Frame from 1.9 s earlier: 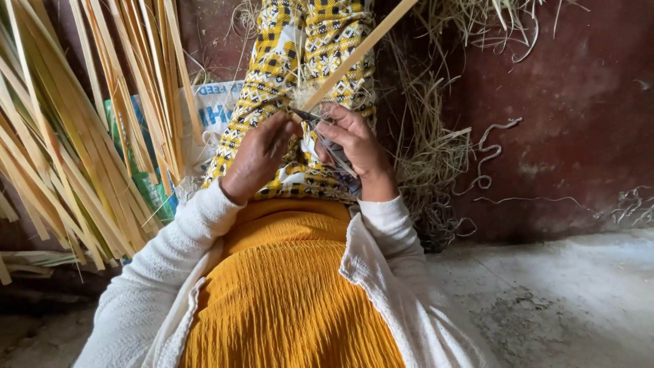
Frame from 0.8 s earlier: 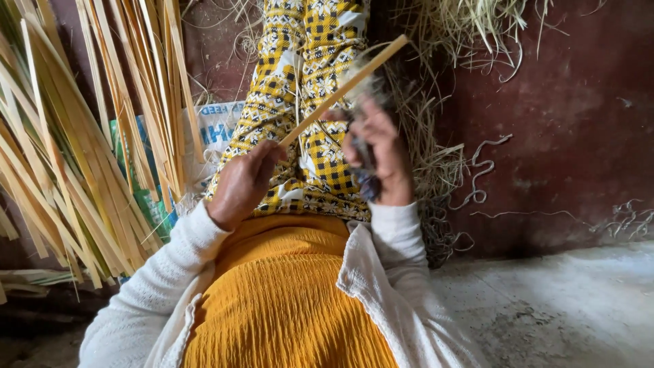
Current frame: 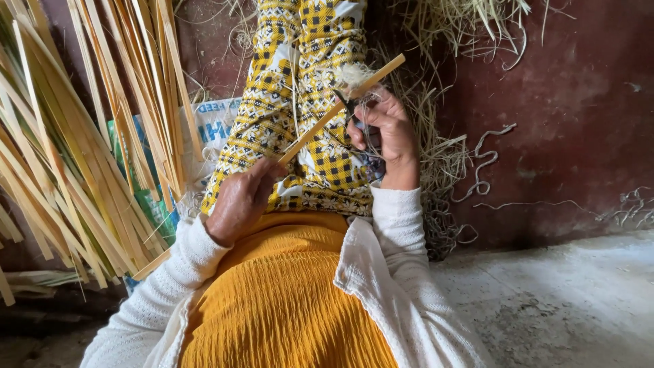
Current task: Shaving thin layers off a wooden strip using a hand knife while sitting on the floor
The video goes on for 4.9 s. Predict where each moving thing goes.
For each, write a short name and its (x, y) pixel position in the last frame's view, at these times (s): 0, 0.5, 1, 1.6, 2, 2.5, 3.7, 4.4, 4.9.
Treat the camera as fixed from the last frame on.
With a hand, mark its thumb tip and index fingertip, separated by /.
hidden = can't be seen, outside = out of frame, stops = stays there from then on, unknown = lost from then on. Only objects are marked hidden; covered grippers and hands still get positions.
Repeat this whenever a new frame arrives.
hand knife with dark wrapped handle: (363, 131) (446, 105) (324, 169) (344, 144) (368, 125) (354, 154) (409, 111) (368, 131) (337, 122)
thin bamboo strip: (283, 160) (254, 181) (293, 147) (289, 161) (278, 173) (282, 143) (288, 187) (196, 117) (342, 41)
left hand: (273, 169)/(281, 169) (245, 194)/(257, 195) (278, 148)/(279, 177) (276, 159)/(269, 193) (269, 169)/(266, 194) (265, 155)/(276, 179) (277, 186)/(291, 204) (208, 87)/(210, 63) (291, 117)/(299, 99)
right hand: (357, 108)/(354, 89) (474, 70)/(472, 50) (308, 150)/(301, 135) (337, 126)/(333, 103) (358, 96)/(354, 82) (358, 101)/(346, 78) (417, 64)/(411, 52) (363, 103)/(358, 71) (329, 97)/(321, 83)

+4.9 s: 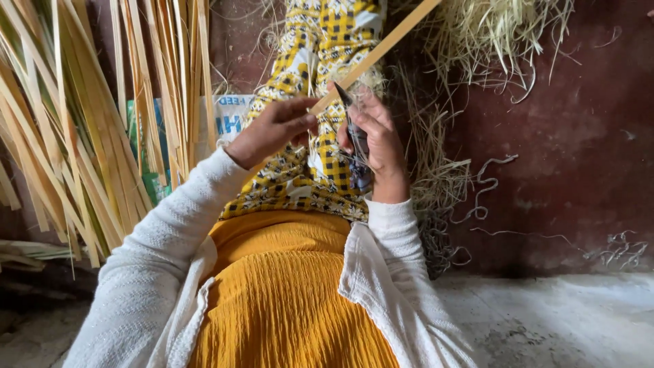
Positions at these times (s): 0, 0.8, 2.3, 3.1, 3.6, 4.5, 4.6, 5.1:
hand knife with dark wrapped handle: (355, 133) (339, 148) (398, 127) (393, 146) (345, 162) (400, 145) (405, 140) (467, 126)
thin bamboo strip: (373, 56) (393, 60) (342, 124) (335, 91) (351, 117) (341, 135) (333, 137) (308, 116)
left hand: (311, 121)/(321, 105) (332, 121)/(325, 130) (285, 166)/(269, 191) (289, 148)/(293, 150) (323, 136)/(324, 140) (283, 175)/(281, 181) (278, 177)/(277, 182) (250, 175)/(253, 152)
right hand: (351, 108)/(345, 92) (334, 118)/(344, 112) (403, 101)/(406, 100) (395, 116)/(397, 79) (339, 140)/(340, 130) (400, 112)/(403, 100) (406, 105)/(410, 100) (493, 88)/(499, 90)

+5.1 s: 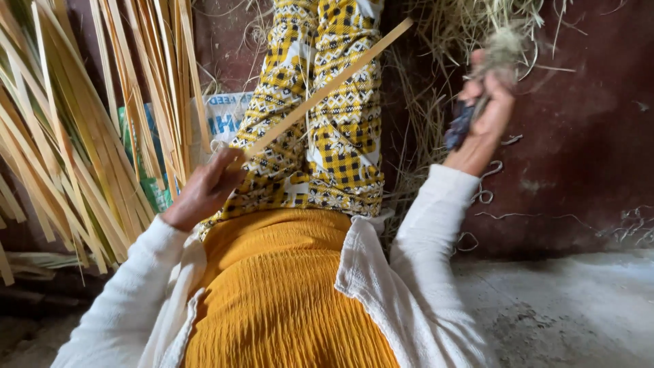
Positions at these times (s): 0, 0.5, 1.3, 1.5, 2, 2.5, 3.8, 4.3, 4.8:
hand knife with dark wrapped handle: (468, 110) (347, 149) (332, 150) (334, 147) (334, 149) (336, 150) (401, 116) (449, 114) (343, 140)
thin bamboo strip: (301, 110) (343, 74) (347, 82) (350, 80) (371, 76) (376, 76) (329, 122) (294, 93) (359, 57)
left hand: (247, 174)/(249, 151) (318, 126)/(320, 119) (324, 126)/(309, 140) (331, 121)/(318, 139) (326, 122)/(311, 135) (323, 124)/(313, 131) (279, 177)/(273, 186) (244, 149)/(252, 150) (311, 106)/(323, 104)
right hand: (493, 68)/(500, 70) (341, 122)/(345, 85) (326, 122)/(324, 92) (328, 121)/(325, 97) (327, 124)/(328, 105) (332, 129)/(331, 106) (409, 85)/(412, 57) (471, 69)/(477, 56) (334, 110)/(340, 81)

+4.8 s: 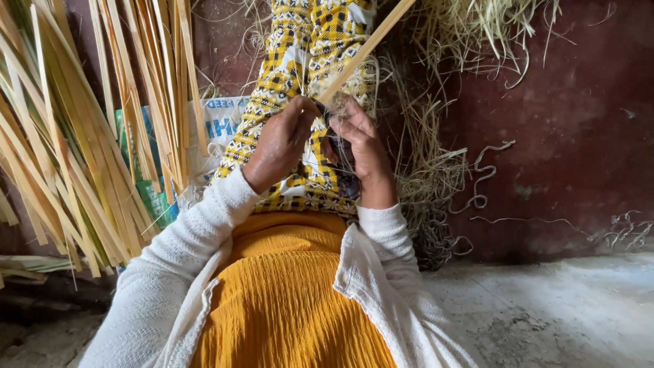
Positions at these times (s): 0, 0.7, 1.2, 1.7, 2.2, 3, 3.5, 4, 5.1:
hand knife with dark wrapped handle: (338, 146) (364, 133) (378, 127) (384, 116) (435, 103) (348, 149) (346, 156) (375, 133) (379, 134)
thin bamboo strip: (353, 66) (373, 74) (358, 97) (336, 113) (307, 119) (342, 103) (313, 141) (285, 174) (288, 168)
left hand: (307, 113)/(318, 112) (302, 142)/(314, 141) (279, 166)/(290, 165) (259, 187)/(270, 181) (234, 193)/(243, 187) (278, 161)/(281, 155) (292, 159)/(301, 156) (273, 184)/(282, 182) (279, 180)/(285, 175)
right hand: (330, 117)/(334, 89) (364, 103)/(364, 97) (384, 96)/(382, 91) (392, 84)/(390, 83) (456, 65)/(457, 30) (341, 116)/(334, 105) (335, 130)/(333, 112) (370, 95)/(377, 104) (380, 90)/(378, 90)

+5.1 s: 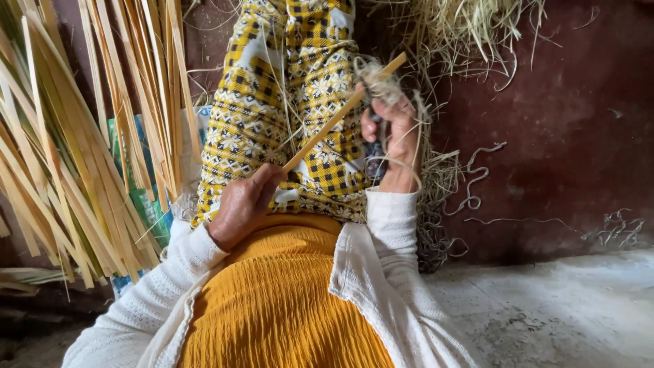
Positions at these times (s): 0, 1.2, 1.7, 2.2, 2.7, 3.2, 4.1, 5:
hand knife with dark wrapped handle: (375, 133) (344, 159) (333, 170) (352, 157) (384, 134) (353, 155) (340, 140) (426, 84)
thin bamboo strip: (286, 169) (299, 151) (298, 149) (282, 164) (249, 187) (285, 138) (291, 112) (167, 119)
left hand: (277, 180)/(283, 176) (283, 156)/(288, 186) (280, 158)/(285, 188) (268, 174)/(275, 203) (251, 185)/(257, 213) (277, 154)/(287, 170) (267, 168)/(273, 175) (164, 175)/(174, 175)
right hand: (375, 89)/(372, 90) (336, 138)/(329, 116) (323, 148)/(315, 140) (337, 132)/(341, 127) (380, 99)/(376, 87) (346, 133)/(336, 100) (326, 115)/(335, 118) (435, 46)/(431, 24)

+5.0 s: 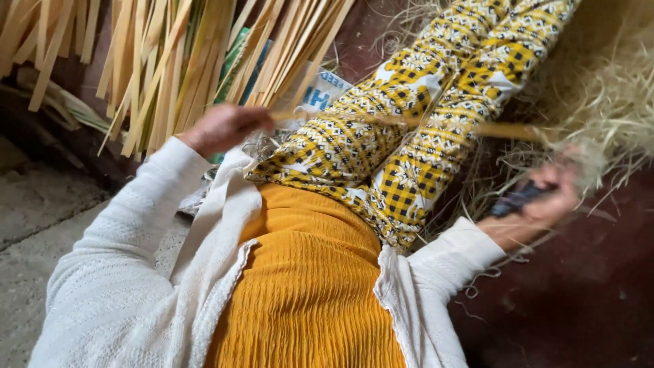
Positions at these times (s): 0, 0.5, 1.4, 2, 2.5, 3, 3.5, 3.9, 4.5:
hand knife with dark wrapped handle: (531, 191) (517, 189) (489, 186) (471, 178) (462, 172) (456, 172) (440, 180) (429, 184) (428, 182)
thin bamboo strip: (378, 120) (129, 19) (199, 77) stops
thin bamboo strip: (329, 36) (329, 36) (329, 36) (329, 36) outside (510, 132) (523, 129) (522, 132) (481, 137)
left hand: (265, 125)/(271, 128) (160, 65)/(168, 66) (190, 62)/(180, 32) (318, 3)/outside (329, 13)/(337, 10) (395, 139)/(406, 137) (431, 151)/(433, 147) (436, 155)/(420, 158) (433, 153)/(409, 157)
right hand: (564, 168)/(573, 149) (470, 62)/(460, 40) (502, 151)/(511, 134) (492, 151)/(497, 128) (472, 148)/(481, 124) (472, 147)/(469, 138) (452, 157)/(451, 134) (437, 158)/(451, 130) (435, 159)/(438, 144)

